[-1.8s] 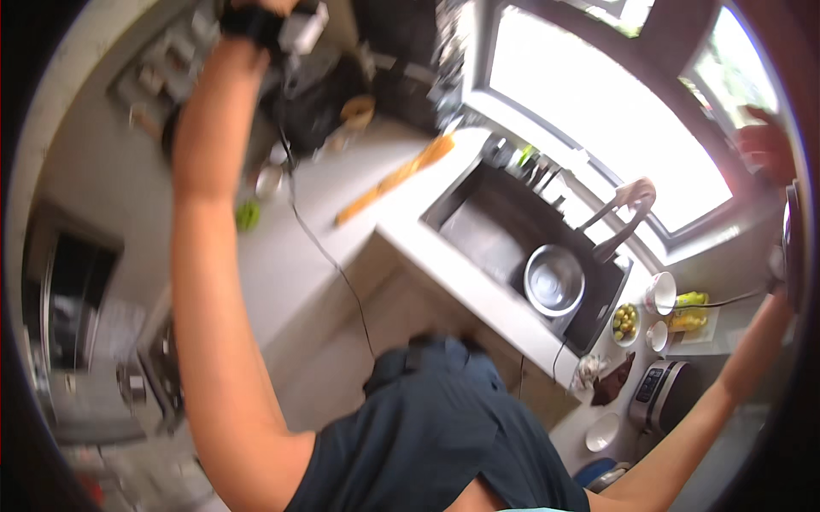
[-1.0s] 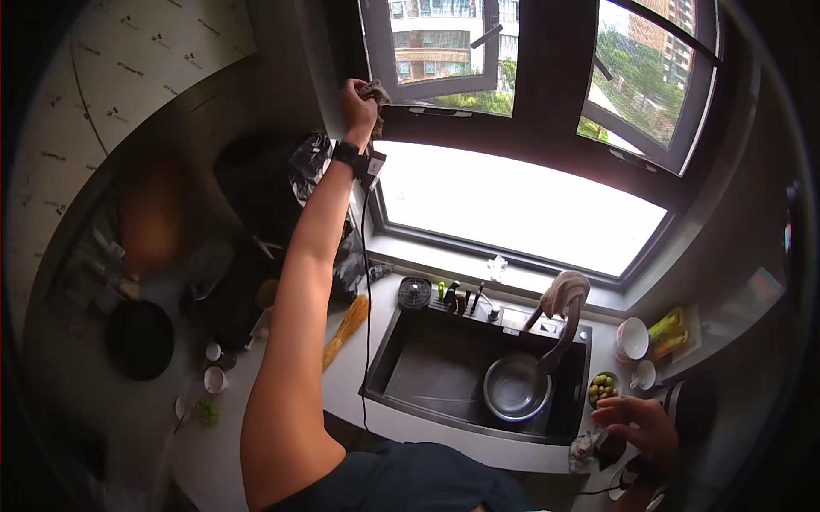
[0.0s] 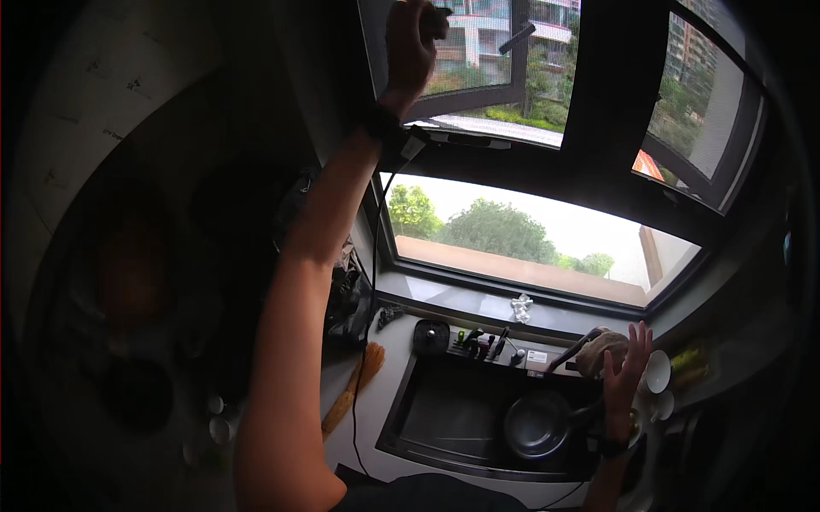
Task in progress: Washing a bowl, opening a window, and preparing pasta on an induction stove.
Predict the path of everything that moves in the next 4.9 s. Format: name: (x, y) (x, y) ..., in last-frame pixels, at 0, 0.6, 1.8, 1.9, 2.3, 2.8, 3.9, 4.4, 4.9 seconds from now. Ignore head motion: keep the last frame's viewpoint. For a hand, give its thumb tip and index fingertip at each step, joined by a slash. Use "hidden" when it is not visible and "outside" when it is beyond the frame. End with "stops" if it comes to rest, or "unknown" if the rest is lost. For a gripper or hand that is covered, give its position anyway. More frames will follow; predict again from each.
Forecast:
crumpled grey-brown rag: (437, 20) (541, 6) outside outside (387, 59) (398, 154) (361, 481) (271, 480) (273, 494)
left hand: (432, 33)/(437, 15) (545, 8)/(551, 4) (439, 9)/outside outside (383, 66)/(382, 45) (397, 156)/(398, 145) (356, 467)/(355, 453) (273, 471)/(269, 466) (287, 494)/(275, 484)
right hand: (613, 353)/(633, 326) (604, 353)/(624, 326) (606, 352)/(621, 328) (606, 352)/(621, 328) (607, 350)/(621, 328) (607, 346)/(622, 323) (449, 467)/(445, 438) (369, 461)/(366, 437) (240, 366)/(227, 335)

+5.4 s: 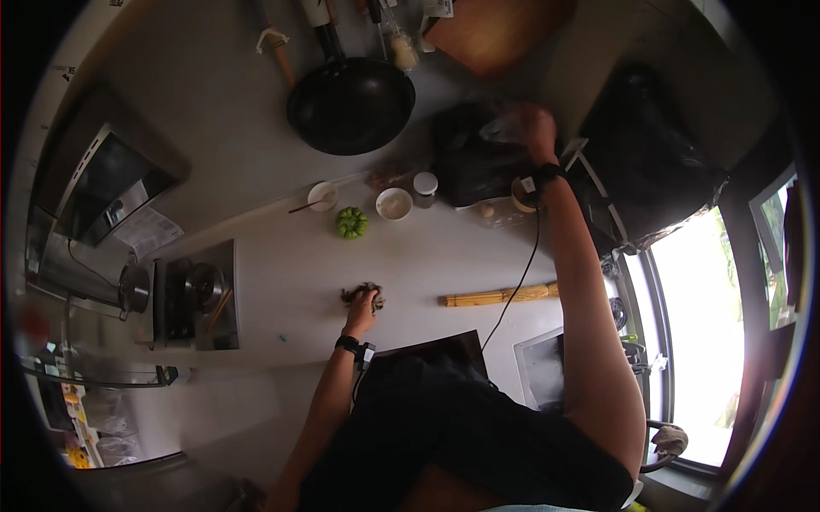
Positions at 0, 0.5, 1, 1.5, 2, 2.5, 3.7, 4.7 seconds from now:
small clear plastic bag: (504, 124) (478, 159) (316, 261) (284, 267) stops
black plastic bag: (479, 154) (479, 154) (479, 154) (490, 153) (497, 150) (498, 149) (489, 151) (489, 151)
small yellow bowl: (523, 192) (523, 192) (523, 192) (523, 192) (523, 192) (523, 192) (523, 192) (528, 241)
small dark metal clip: hidden hidden hidden hidden hidden hidden (541, 270) (526, 251)
left hand: (374, 314)/(374, 290) (386, 285)/(370, 242) (303, 272)/(290, 246) (329, 257)/(319, 232) (462, 143)/(438, 126) (448, 112)/(444, 104) (496, 246)/(499, 218) (513, 259)/(521, 258)
right hand: (518, 124)/(514, 106) (522, 190)/(523, 178) (457, 194)/(455, 165) (546, 140)/(556, 126) (560, 140)/(567, 137) (560, 135)/(567, 133) (540, 276)/(550, 259) (534, 251)/(530, 244)

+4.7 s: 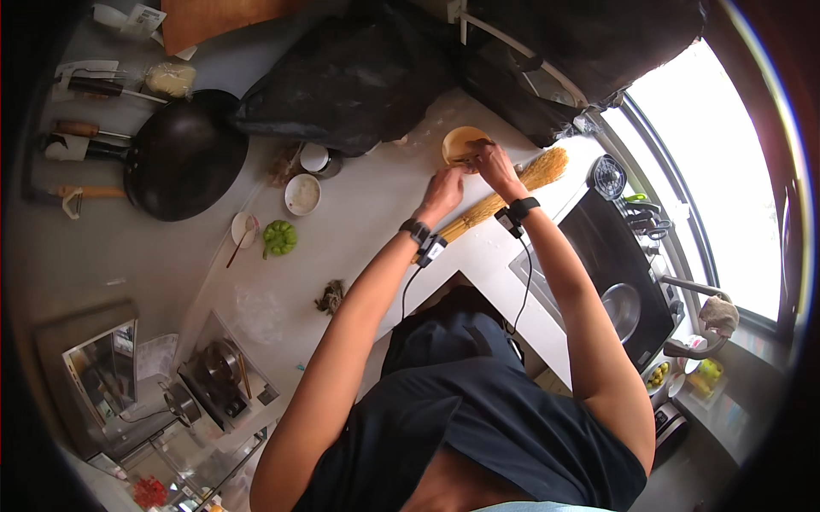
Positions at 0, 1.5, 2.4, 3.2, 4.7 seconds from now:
black plastic bag: (348, 82) (336, 85) (236, 243) (179, 344) (241, 312)
left hand: (458, 176)/(466, 169) (265, 110)/(243, 96) (216, 327)/(171, 305) (220, 372)/(210, 369) (327, 210)/(318, 194)
right hand: (479, 152)/(470, 145) (371, 36)/(372, 3) (230, 296)/(203, 283) (311, 276)/(296, 273) (469, 254)/(464, 238)

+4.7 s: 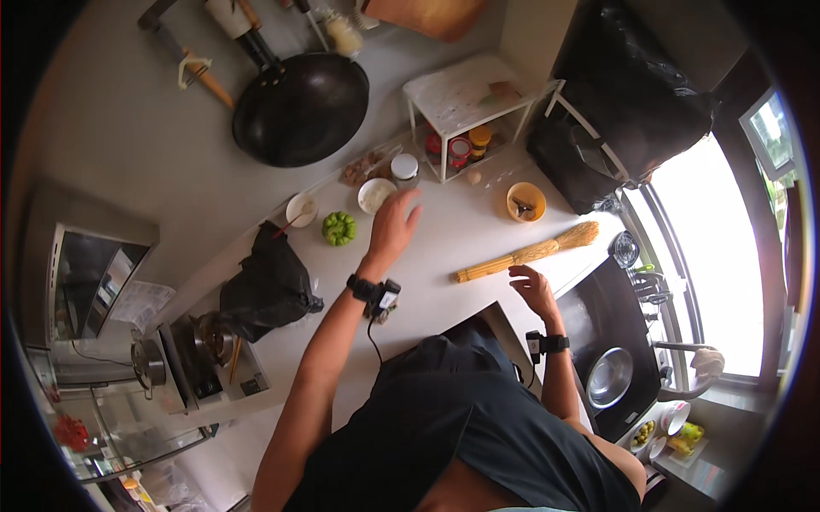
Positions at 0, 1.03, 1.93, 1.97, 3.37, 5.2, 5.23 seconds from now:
small clear and orange sachet: (502, 90) (498, 91) (492, 202) (487, 205) (341, 430) (411, 410) (413, 407)
left hand: (419, 208)/(417, 191) (487, 94)/(478, 85) (471, 198)/(476, 179) (465, 199)/(468, 180) (340, 414)/(336, 409) (396, 405)/(394, 405) (399, 403)/(397, 402)
right hand: (514, 283)/(512, 270) (540, 255)/(535, 245) (496, 208)/(484, 193) (491, 211)/(482, 197) (360, 402)/(360, 396) (490, 357)/(486, 351) (493, 357)/(489, 351)

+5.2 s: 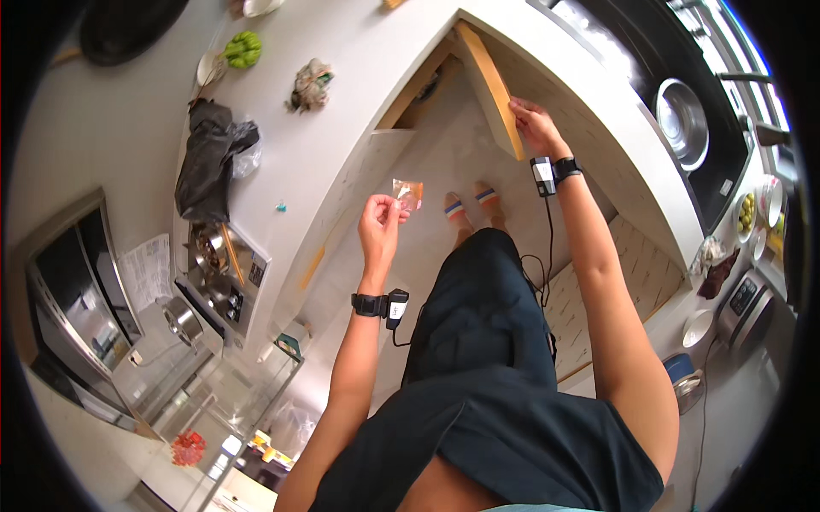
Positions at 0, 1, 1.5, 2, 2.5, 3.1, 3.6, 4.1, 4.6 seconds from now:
cabinet door with yellow edge: (492, 90) (498, 83) (447, 98) (404, 100) hidden hidden hidden hidden hidden
pale green peeler: hidden hidden hidden hidden hidden hidden hidden outside (589, 47)
left hand: (396, 201)/(395, 203) (443, 44)/(442, 37) (419, 192)/(426, 190) (339, 196)/(350, 188) (282, 64)/(296, 57) (248, 55)/(260, 48) (257, 19)/(270, 14) (312, 6)/outside (336, 30)/(348, 27)
right hand: (510, 104)/(504, 101) (520, 104)/(518, 99) (451, 116)/(452, 115) (409, 120)/(419, 127) unknown

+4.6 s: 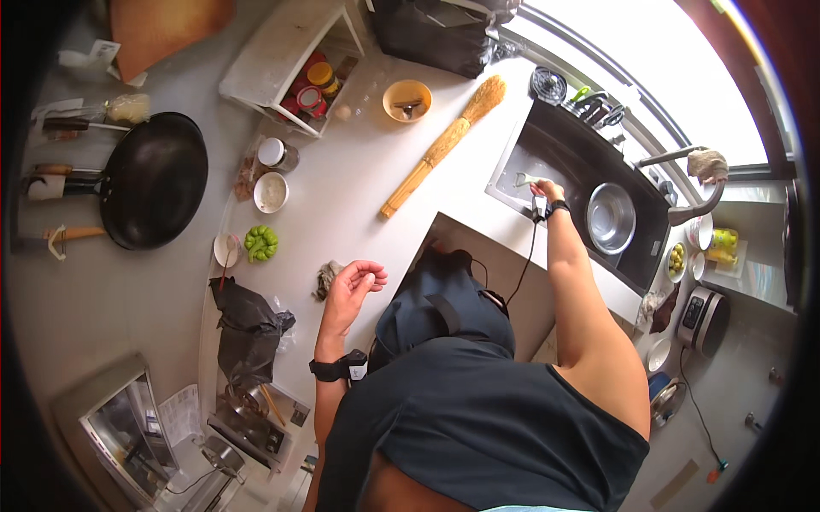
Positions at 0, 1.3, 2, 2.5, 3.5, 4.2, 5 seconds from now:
white plastic bag with red print: (279, 51) (277, 46) (272, 43) (281, 53) (286, 61) (498, 153) (595, 163)
left hand: (373, 275)/(379, 269) (291, 89)/(277, 74) (275, 81)/(274, 73) (246, 95)/(239, 103) (237, 112)/(223, 105) (457, 189)/(445, 153) (609, 187)/(608, 171)
right hand: (536, 176)/(535, 177) (471, 101)/(463, 103) (326, 11)/(313, 24) (328, 22)/(321, 16) (337, 32)/(326, 13) (548, 201)/(542, 175) (577, 251)/(561, 241)

